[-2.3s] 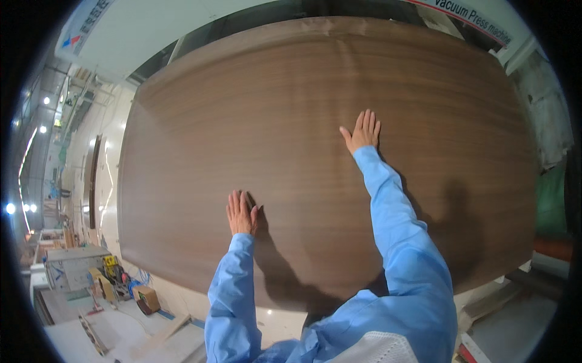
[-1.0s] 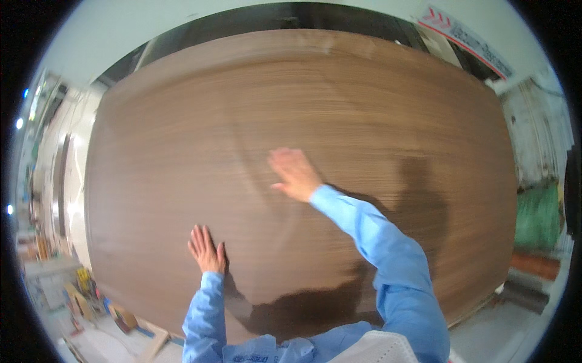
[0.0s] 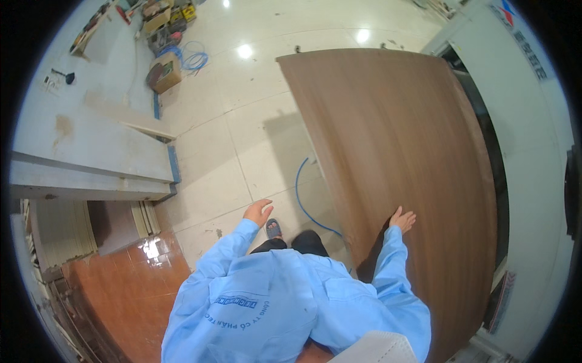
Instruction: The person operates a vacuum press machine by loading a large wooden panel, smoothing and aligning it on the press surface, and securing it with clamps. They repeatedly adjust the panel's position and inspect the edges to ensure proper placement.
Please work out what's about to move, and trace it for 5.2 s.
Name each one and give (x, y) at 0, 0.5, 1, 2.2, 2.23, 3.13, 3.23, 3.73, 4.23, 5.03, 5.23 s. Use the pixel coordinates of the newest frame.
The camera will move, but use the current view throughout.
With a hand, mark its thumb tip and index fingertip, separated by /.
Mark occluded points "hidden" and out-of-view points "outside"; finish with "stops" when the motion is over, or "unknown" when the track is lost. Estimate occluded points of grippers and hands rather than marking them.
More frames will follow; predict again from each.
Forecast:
metal toggle clamp: (383, 45) (383, 45) (383, 45) (383, 45) (383, 45) (434, 56) stops
left hand: (271, 207)/(270, 200) (183, 162)/(182, 169) (188, 110)/(190, 116) (369, 18)/(368, 22) (377, 20)/(376, 24) (427, 63)/(429, 68) (422, 65)/(425, 70) (401, 54)/(399, 59) (392, 57)/(389, 62) stops

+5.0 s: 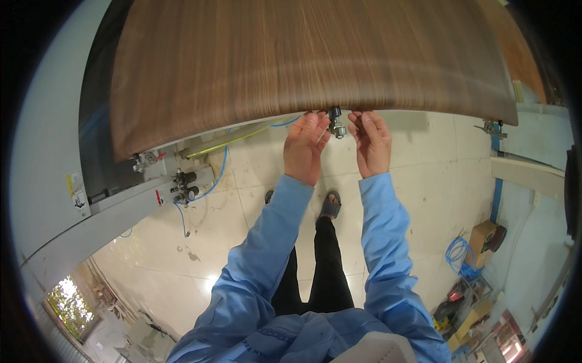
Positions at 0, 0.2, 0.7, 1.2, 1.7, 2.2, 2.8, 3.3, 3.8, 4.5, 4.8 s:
brown wood-grain laminate sheet: (305, 41) (305, 41) (305, 41) (305, 41) (299, 29) (293, 9) outside (283, 6) (287, 3) outside (282, 3)
left hand: (310, 117)/(314, 113) (318, 115)/(319, 110) (308, 117)/(310, 112) (305, 119)/(308, 114) (309, 116)/(310, 120) (312, 115)/(309, 123) (246, 125)/(247, 132) (237, 127)/(240, 131) (237, 126)/(239, 129) (242, 126)/(245, 134) (260, 123)/(263, 131)
right hand: (366, 120)/(363, 113) (361, 116)/(357, 110) (351, 118)/(347, 110) (356, 120)/(351, 111) (349, 113)/(347, 116) (350, 114)/(348, 118) (357, 138)/(354, 137) (378, 119)/(374, 113) (361, 111)/(355, 109) (367, 110)/(360, 106) (363, 111)/(355, 109)

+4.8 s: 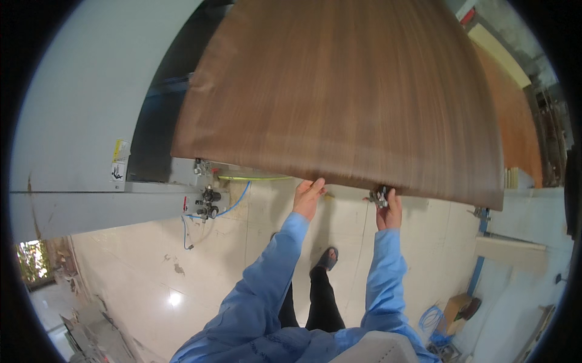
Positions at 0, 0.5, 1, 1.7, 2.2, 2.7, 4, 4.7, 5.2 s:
brown wood-grain laminate sheet: (346, 73) (355, 104) (355, 94) (351, 123) (371, 101) (371, 101) (375, 144) (376, 147) (371, 154)
left hand: (318, 178)/(316, 184) (330, 183)/(326, 187) (351, 184)/(346, 192) (355, 188)/(352, 182) (342, 257)/(340, 258) (466, 211)/(464, 206) (474, 208)/(469, 207) (464, 210)/(461, 211) (462, 208)/(456, 208)
right hand: (393, 190)/(388, 187) (379, 188)/(379, 190) (379, 188)/(379, 189) (386, 186)/(377, 179) (369, 233)/(363, 230) (463, 216)/(467, 212) (486, 213)/(483, 210) (484, 216)/(485, 215) (476, 213)/(474, 211)

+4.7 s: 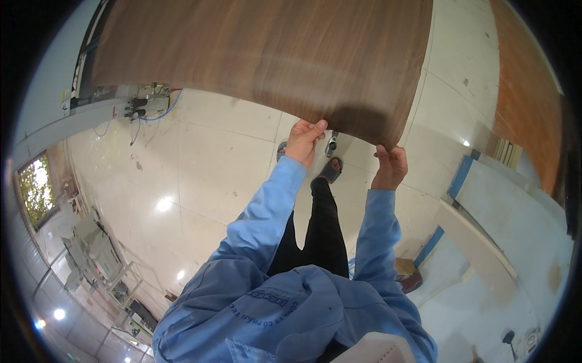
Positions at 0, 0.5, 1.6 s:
brown wood-grain laminate sheet: (273, 45) (269, 53) (279, 1)
left hand: (321, 120)/(318, 121) (324, 118)/(319, 117) (330, 129)/(330, 120)
right hand: (382, 148)/(386, 148) (353, 134)/(356, 130) (372, 146)/(378, 138)

